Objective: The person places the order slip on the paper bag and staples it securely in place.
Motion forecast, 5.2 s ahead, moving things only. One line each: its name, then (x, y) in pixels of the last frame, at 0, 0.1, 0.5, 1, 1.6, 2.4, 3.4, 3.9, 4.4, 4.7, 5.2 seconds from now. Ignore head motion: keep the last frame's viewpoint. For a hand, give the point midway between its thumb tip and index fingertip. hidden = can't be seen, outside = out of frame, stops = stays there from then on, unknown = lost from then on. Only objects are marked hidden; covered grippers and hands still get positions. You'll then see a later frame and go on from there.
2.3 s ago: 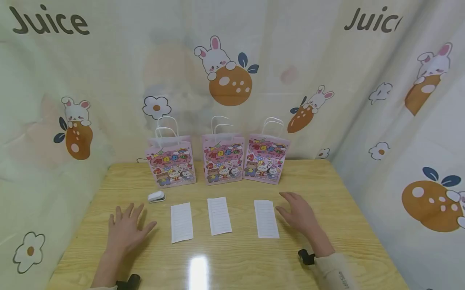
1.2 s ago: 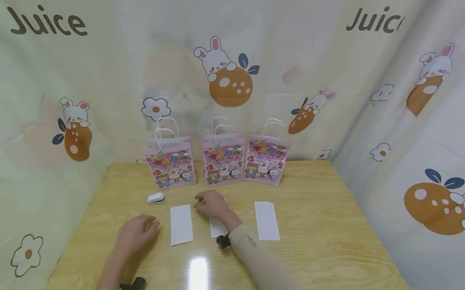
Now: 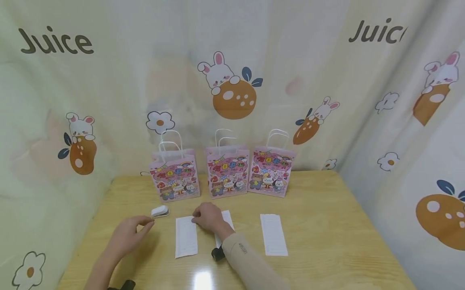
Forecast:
white order slip: (186, 236) (185, 235) (188, 234) (192, 218) (186, 181) (182, 175) stops
left hand: (165, 218) (164, 215) (162, 196) (159, 170) (169, 157) (177, 163) (181, 163) (175, 159) (164, 192) (167, 202) (174, 207)
right hand: (202, 214) (202, 215) (202, 213) (203, 196) (196, 172) (194, 159) stops

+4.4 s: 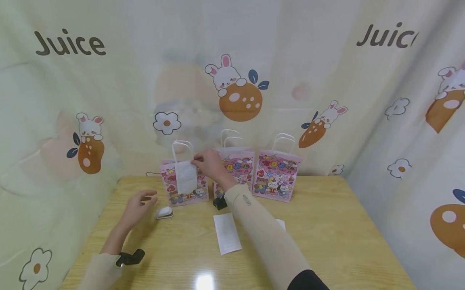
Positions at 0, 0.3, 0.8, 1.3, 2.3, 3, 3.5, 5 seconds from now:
small white stapler: (164, 213) (164, 213) (165, 213) (162, 211) (166, 179) (182, 158) (183, 155) (184, 161)
left hand: (167, 193) (171, 203) (177, 209) (174, 207) (181, 176) (196, 156) (196, 155) (198, 165)

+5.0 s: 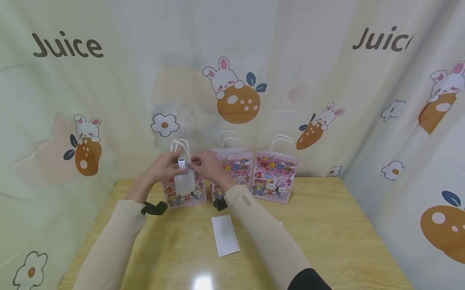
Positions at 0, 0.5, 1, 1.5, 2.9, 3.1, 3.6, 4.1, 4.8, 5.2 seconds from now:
small white stapler: (182, 163) (182, 163) (183, 164) (183, 167) (152, 190) (152, 199) (156, 215) (154, 216) (162, 227) (164, 230)
left hand: (197, 166) (196, 169) (197, 168) (197, 171) (167, 184) (167, 193) (173, 212) (171, 213) (178, 222) (180, 224)
right hand: (198, 164) (194, 168) (193, 171) (194, 173) (195, 163) (195, 162) (200, 154) (212, 163) (239, 206) (240, 212)

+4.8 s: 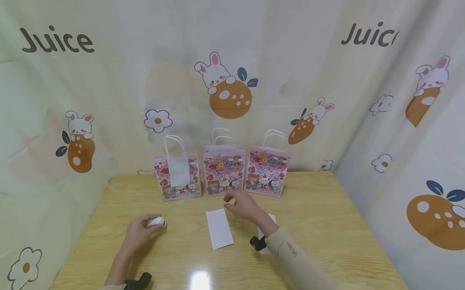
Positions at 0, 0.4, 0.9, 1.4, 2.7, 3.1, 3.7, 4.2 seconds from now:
white order slip: (219, 229) (219, 229) (219, 229) (220, 229) (226, 191) (228, 178) (227, 172) (226, 171)
left hand: (172, 218) (175, 220) (178, 221) (176, 218) (195, 207) (207, 189) (217, 163) (222, 158)
right hand: (232, 201) (234, 207) (230, 208) (229, 212) (237, 177) (240, 165) (241, 157) (240, 157)

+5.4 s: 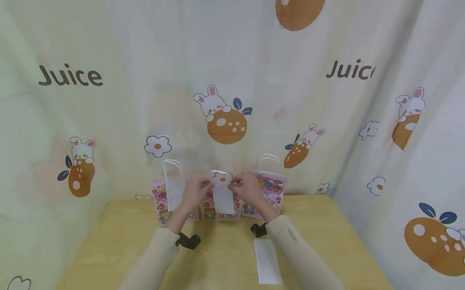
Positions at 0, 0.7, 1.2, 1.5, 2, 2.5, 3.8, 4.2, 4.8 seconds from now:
small white stapler: (156, 253) (156, 253) (156, 253) (156, 253) (156, 253) (156, 253) (163, 238) (176, 223) (196, 199)

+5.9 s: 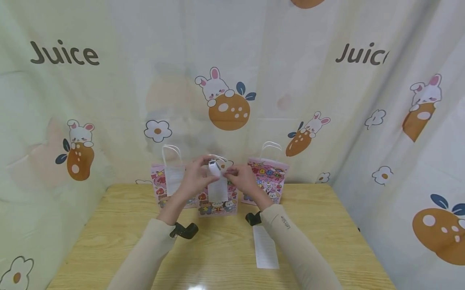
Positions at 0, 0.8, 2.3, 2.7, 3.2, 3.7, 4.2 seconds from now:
left hand: (225, 167) (227, 167) (225, 178) (226, 175) (226, 175) (225, 178) (224, 173)
right hand: (232, 173) (231, 173) (226, 181) (224, 180) (222, 177) (226, 182) (224, 178)

